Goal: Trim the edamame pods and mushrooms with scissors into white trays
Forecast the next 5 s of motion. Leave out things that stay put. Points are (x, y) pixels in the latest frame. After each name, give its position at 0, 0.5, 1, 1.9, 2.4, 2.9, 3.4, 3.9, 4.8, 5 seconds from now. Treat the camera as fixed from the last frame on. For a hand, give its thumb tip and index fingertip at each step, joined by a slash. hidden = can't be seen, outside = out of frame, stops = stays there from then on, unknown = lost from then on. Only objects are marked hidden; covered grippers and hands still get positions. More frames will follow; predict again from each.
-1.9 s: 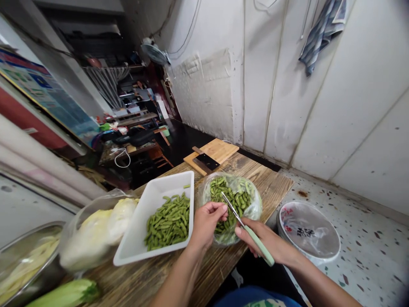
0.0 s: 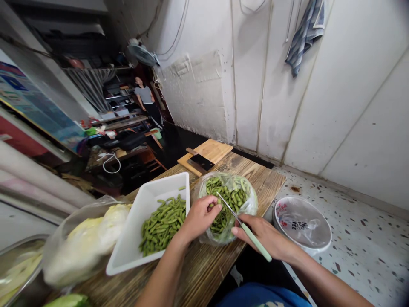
scissors with pale green handles: (242, 225) (242, 229) (244, 228) (239, 233) (242, 224) (248, 226) (240, 228) (241, 231) (241, 235) (246, 223)
green edamame pod: (214, 205) (212, 207) (220, 210) (219, 215) hidden hidden hidden hidden hidden hidden
green edamame pod: hidden hidden hidden hidden hidden (218, 192) (218, 208) (212, 206) (181, 210) hidden
left hand: (220, 205)/(217, 211) (219, 211)/(215, 216) (223, 207)/(220, 209) (221, 211)/(217, 217) (203, 197)/(207, 197) (217, 196)/(218, 198) (223, 214)/(223, 209) (221, 207)/(217, 208) (192, 210)/(190, 206) (200, 205)/(201, 197)
right hand: (231, 230)/(242, 236) (232, 234)/(249, 239) (234, 232)/(243, 242) (228, 234)/(238, 246) (237, 225)/(240, 240) (238, 227)/(247, 241) (228, 230)/(241, 241) (231, 235)/(242, 245) (233, 235)/(239, 249) (241, 224)/(238, 239)

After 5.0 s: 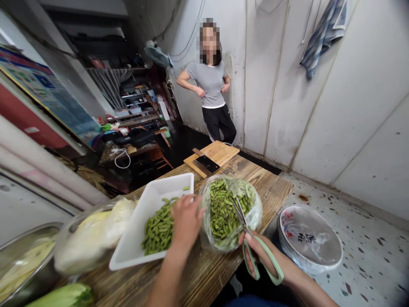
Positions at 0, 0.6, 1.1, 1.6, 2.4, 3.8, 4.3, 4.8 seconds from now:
scissors with pale green handles: (249, 232) (253, 234) (242, 238) (241, 239) (245, 239) (250, 231) (249, 231) (244, 233)
left hand: (203, 208)/(205, 199) (229, 202)/(235, 203) (222, 215)/(222, 209) (222, 218)/(225, 214) (226, 215)/(218, 218) (220, 202)/(221, 202) (225, 212)/(222, 208) (225, 216)/(223, 209)
right hand: (244, 233)/(240, 247) (246, 234)/(246, 245) (231, 240)/(237, 248) (230, 242)/(246, 250) (235, 240)/(239, 249) (241, 231)/(248, 245) (235, 232)/(246, 245) (230, 235)/(245, 246)

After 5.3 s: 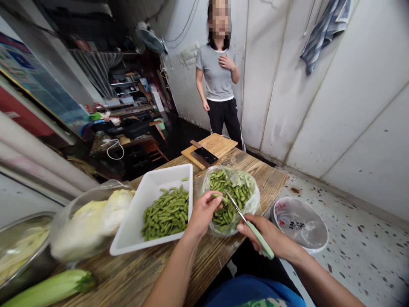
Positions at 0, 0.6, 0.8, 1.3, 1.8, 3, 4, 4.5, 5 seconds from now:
green edamame pod: (218, 195) (218, 203) (218, 205) (216, 205) (221, 207) hidden hidden hidden hidden
green edamame pod: hidden hidden hidden hidden hidden (213, 186) (219, 201) (214, 198) (182, 203)
left hand: (224, 196)/(222, 195) (224, 202)/(227, 199) (225, 205)/(227, 206) (225, 204)/(225, 205) (228, 208)/(229, 210) (220, 190)/(220, 191) (231, 201)/(225, 204) (224, 194)/(215, 199) (190, 202)/(189, 198)
right hand: (236, 224)/(246, 234) (235, 225)/(244, 232) (235, 228)/(249, 236) (240, 223)/(245, 235) (238, 231)/(250, 236) (244, 220)/(250, 230) (233, 226)/(246, 233) stops

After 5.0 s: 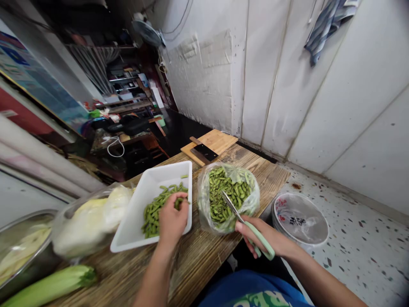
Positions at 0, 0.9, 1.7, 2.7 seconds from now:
scissors with pale green handles: (243, 222) (251, 218) (246, 221) (245, 223)
green edamame pod: hidden (221, 182) (220, 198) (220, 201)
left hand: (189, 199)/(188, 196) (221, 185)/(224, 187) (226, 203)/(224, 197) (225, 201)/(221, 205)
right hand: (234, 223)/(242, 235) (242, 218)/(249, 231) (233, 225)/(246, 233) (234, 226)/(243, 234)

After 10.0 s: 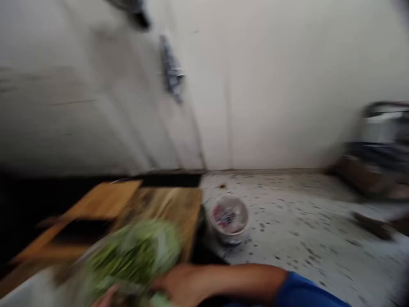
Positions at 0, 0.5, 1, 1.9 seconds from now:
scissors with pale green handles: outside outside outside (133, 299)

